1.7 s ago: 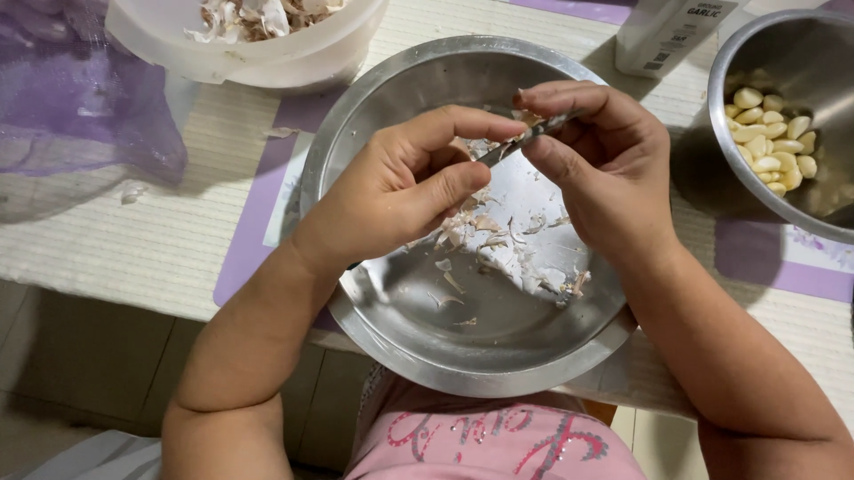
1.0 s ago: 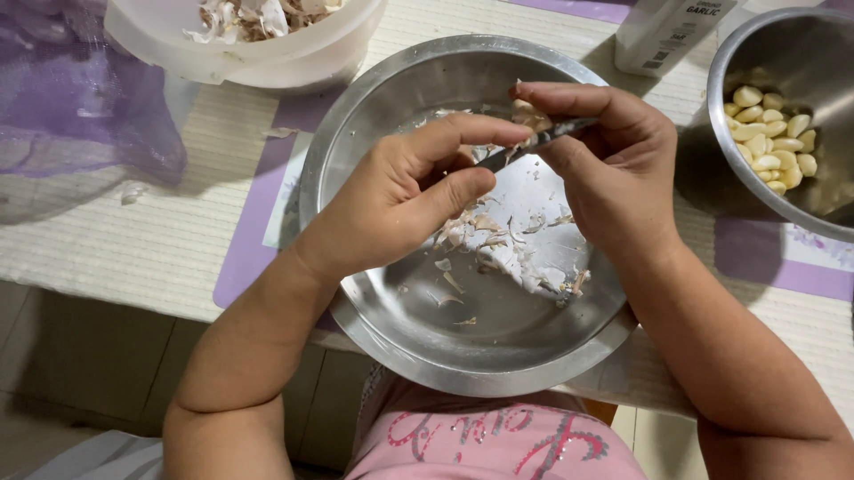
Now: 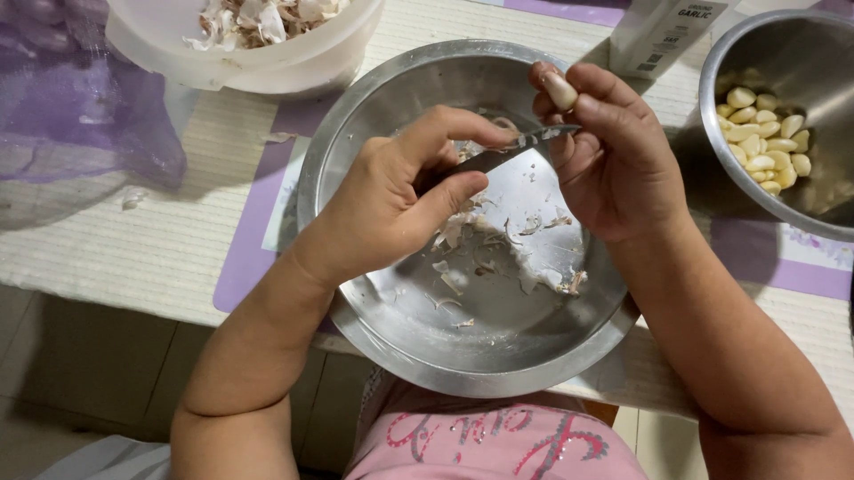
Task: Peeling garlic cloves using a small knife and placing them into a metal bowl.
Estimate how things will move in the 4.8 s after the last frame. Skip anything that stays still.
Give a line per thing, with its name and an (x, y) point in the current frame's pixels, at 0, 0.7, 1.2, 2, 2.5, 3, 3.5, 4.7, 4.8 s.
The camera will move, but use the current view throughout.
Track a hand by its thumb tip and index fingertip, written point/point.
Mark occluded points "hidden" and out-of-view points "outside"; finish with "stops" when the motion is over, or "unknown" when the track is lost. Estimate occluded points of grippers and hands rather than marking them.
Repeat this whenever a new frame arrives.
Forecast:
single garlic clove: (558, 91) (536, 117) (534, 120) (535, 124) (532, 123) (533, 128) (533, 118) (535, 119) (527, 125)
left hand: (482, 180)/(505, 146) (480, 169)/(515, 110) (493, 189)/(517, 111) (483, 175)/(513, 118) (479, 170)/(498, 89) (486, 180)/(521, 119) (482, 170)/(518, 118) stops
right hand: (576, 110)/(568, 76) (546, 137)/(540, 90) (551, 129)/(536, 92) (542, 136)/(544, 101) (539, 136)/(539, 102) (537, 149)/(544, 114) (528, 144)/(545, 123) (537, 138)/(538, 108) (536, 133)/(533, 107)

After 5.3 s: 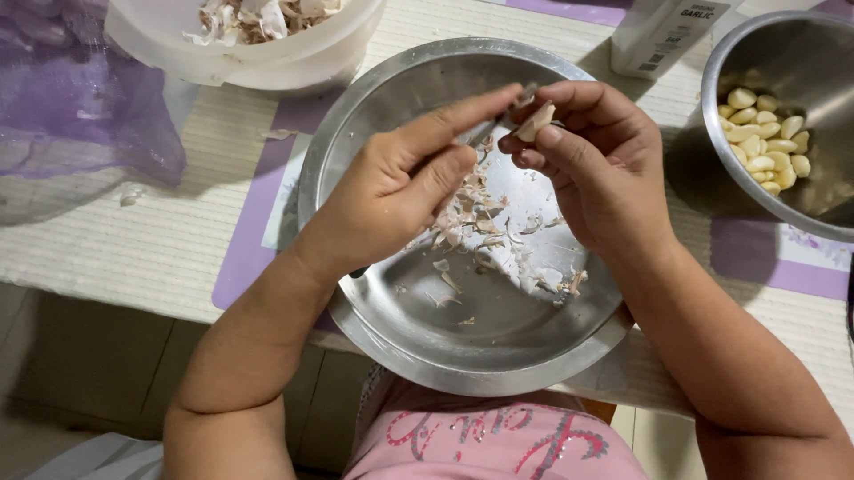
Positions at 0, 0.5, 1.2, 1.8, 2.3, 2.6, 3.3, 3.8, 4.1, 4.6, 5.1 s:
small green-handled knife: (478, 137) (489, 161) (489, 162) (488, 160) (492, 154) (468, 126) (493, 159) (488, 143) (485, 148) (472, 115) (446, 133)
left hand: (476, 156)/(511, 94) (492, 177)/(527, 112) (489, 178)/(523, 104) (490, 177)/(523, 116) (488, 173)/(523, 114) (474, 151)/(505, 86) (493, 177)/(526, 109) (483, 168)/(514, 103) (484, 168)/(514, 96) (467, 144)/(494, 75) (465, 150)/(484, 111)
right hand: (541, 133)/(539, 97) (539, 142)/(547, 103) (531, 140)/(539, 104) (524, 141)/(539, 113) (522, 139)/(538, 113) (541, 131)/(542, 99) (553, 129)/(548, 85) (547, 122)/(541, 94) (549, 124)/(536, 82) (543, 129)/(531, 82) outside

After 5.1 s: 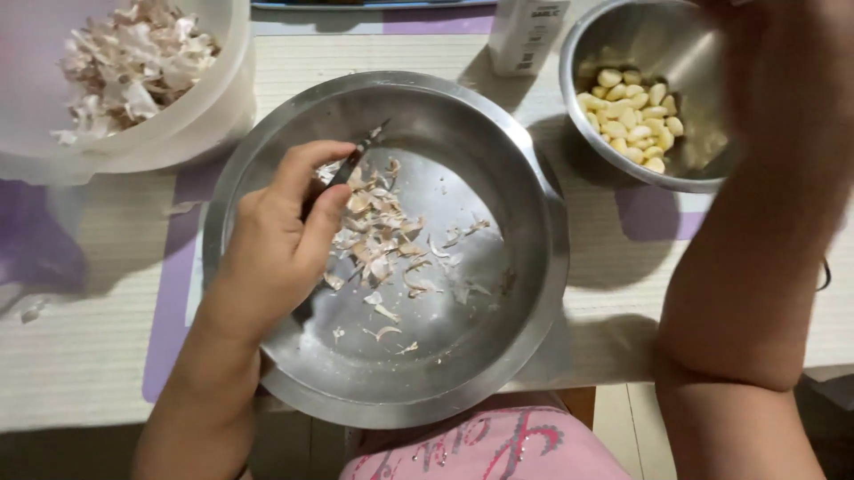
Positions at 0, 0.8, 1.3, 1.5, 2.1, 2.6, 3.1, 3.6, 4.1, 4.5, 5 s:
small green-handled knife: (343, 171) (360, 159) (343, 172) (347, 168) (351, 179) (380, 264) (328, 273) stops
purple mesh garlic bag: (33, 240) (33, 240) (33, 240) (33, 240) (33, 240) (33, 240) (33, 240) outside outside outside outside
left hand: (342, 192)/(351, 152) (369, 176)/(376, 128) (361, 196)/(358, 141) (363, 195)/(360, 139) (347, 212)/(357, 153) (381, 188)/(403, 183) (24, 304)/(77, 262) outside outside outside outside
right hand: (714, 12)/(699, 16) (644, 152)/(633, 117) (620, 167)/(631, 81) (629, 150)/(633, 97) (609, 153)/(593, 81) (562, 145)/(565, 153) (454, 226)/(439, 209) (419, 227)/(404, 210) (420, 227)/(408, 212) (418, 236)/(404, 222) (415, 228)/(402, 211)

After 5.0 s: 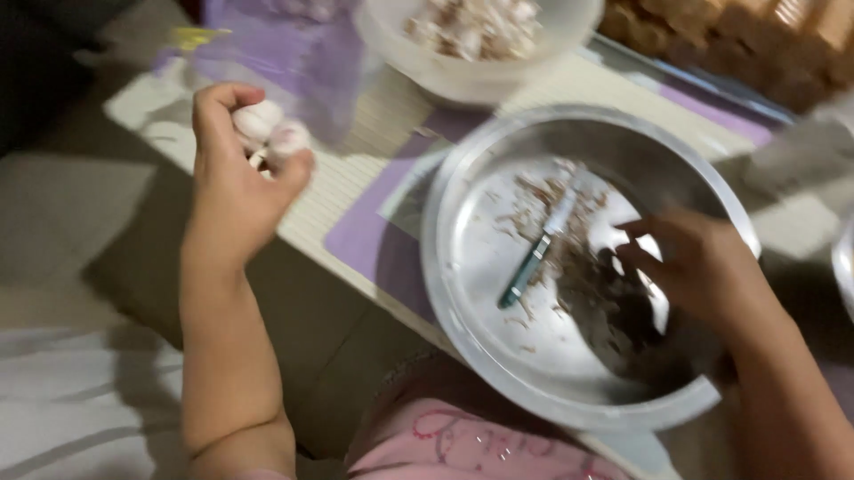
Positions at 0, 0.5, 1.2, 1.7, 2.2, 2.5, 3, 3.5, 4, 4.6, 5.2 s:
small green-handled knife: (543, 243) (543, 243) (591, 208) (638, 174) (647, 189) (642, 190) (655, 192) (658, 195) (657, 203) (594, 237) (613, 250)
white garlic bulb: (256, 123) (643, 222) (599, 255) (666, 208) (712, 180) (713, 182) (721, 183) (724, 179) (729, 178) (713, 181) (689, 199)
pinkish garlic bulb: (287, 143) (603, 266) (627, 265) (645, 264) stops
left hand: (309, 158)/(267, 96) (602, 274)/(665, 227) (534, 235)/(551, 214) (592, 206)/(631, 168) (571, 218)/(616, 194) (566, 219)/(617, 197) (588, 220)/(632, 200) (600, 220)/(642, 197) (615, 210)/(646, 204) (572, 242)/(583, 224) (658, 192)/(671, 189)
right hand: (626, 253)/(625, 233) (677, 230)/(661, 228) (609, 276)/(589, 240) (649, 243)/(660, 186) (679, 205)/(718, 146) (675, 200)/(719, 151) (680, 205)/(731, 159) (689, 201)/(738, 157) (709, 203)/(741, 158) (696, 209)/(712, 150) (661, 225)/(671, 167)

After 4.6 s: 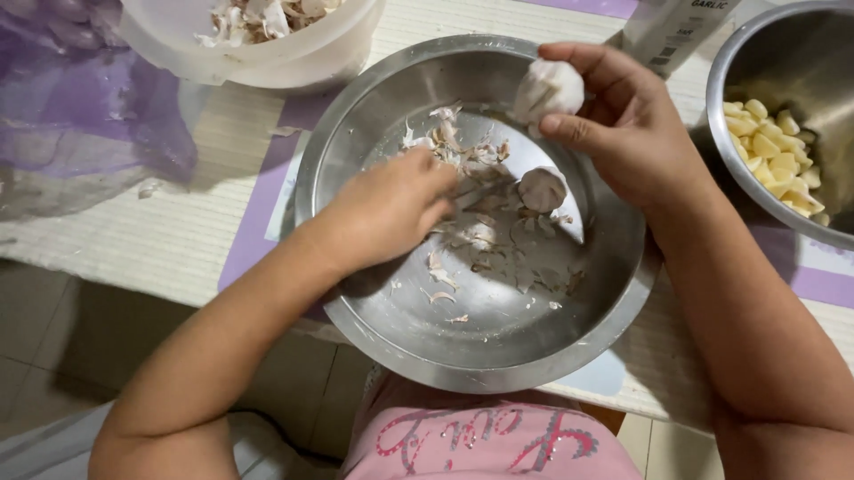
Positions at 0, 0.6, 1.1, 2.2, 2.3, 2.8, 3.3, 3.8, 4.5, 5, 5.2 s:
small green-handled knife: (451, 197) (415, 233) stops
white garlic bulb: (550, 92) (528, 123) (513, 133) (518, 137) (520, 133) (523, 132) (529, 133) (529, 132) (531, 110) (535, 102) (528, 112)
left hand: (449, 202)/(458, 177) (494, 126)/(500, 121) (466, 110)/(474, 112) (480, 108)/(479, 121) (463, 95)/(472, 99) (500, 147)/(512, 114) (511, 165)/(526, 98) (501, 153)/(525, 110) (482, 105)/(499, 101) (449, 137)/(469, 136) (474, 122)/(486, 98)
right hand: (541, 130)/(541, 56) (511, 161)/(506, 91) (512, 174)/(506, 100) (517, 179)/(523, 104) (524, 176)/(524, 99) (518, 166)/(527, 103) (511, 169)/(536, 110) (512, 160)/(530, 115) (557, 119)/(533, 71) (563, 104)/(538, 65) (552, 113)/(527, 73)

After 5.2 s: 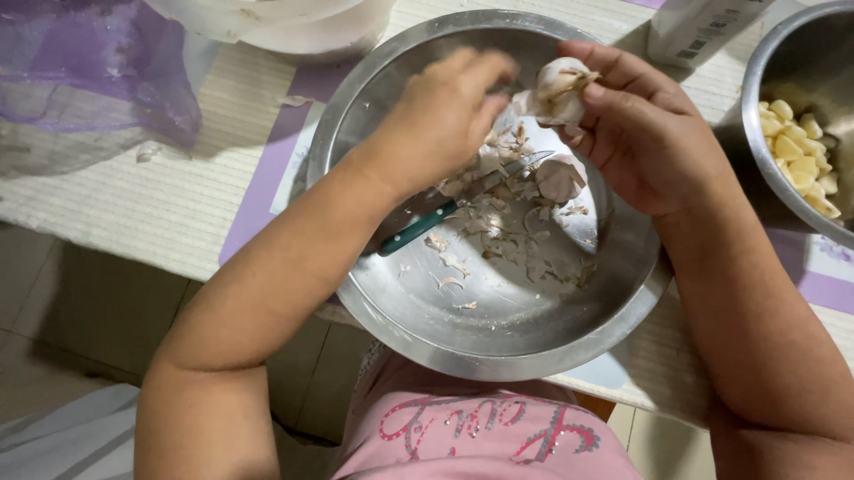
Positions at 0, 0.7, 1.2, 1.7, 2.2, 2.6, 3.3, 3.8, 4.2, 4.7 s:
white garlic bulb: (562, 91) (558, 104) (558, 105) (562, 99) (550, 100) (558, 108) (542, 120) (559, 105) stops
left hand: (502, 99)/(516, 74) (517, 115)/(534, 104) (520, 123)/(529, 111) (488, 98)/(497, 85) (534, 108)/(530, 95) (528, 113)/(538, 103) (509, 107)/(497, 119) (536, 98)/(569, 75) (524, 92)/(536, 96) (543, 88)/(552, 90)
right hand: (588, 92)/(563, 48) (560, 122)/(545, 61) (561, 118)/(541, 70) (589, 104)/(547, 59) (542, 133)/(547, 59) (544, 124)/(553, 61) (537, 147)/(534, 93) (575, 109)/(562, 68) (537, 165)/(550, 72) (555, 142)/(562, 65)

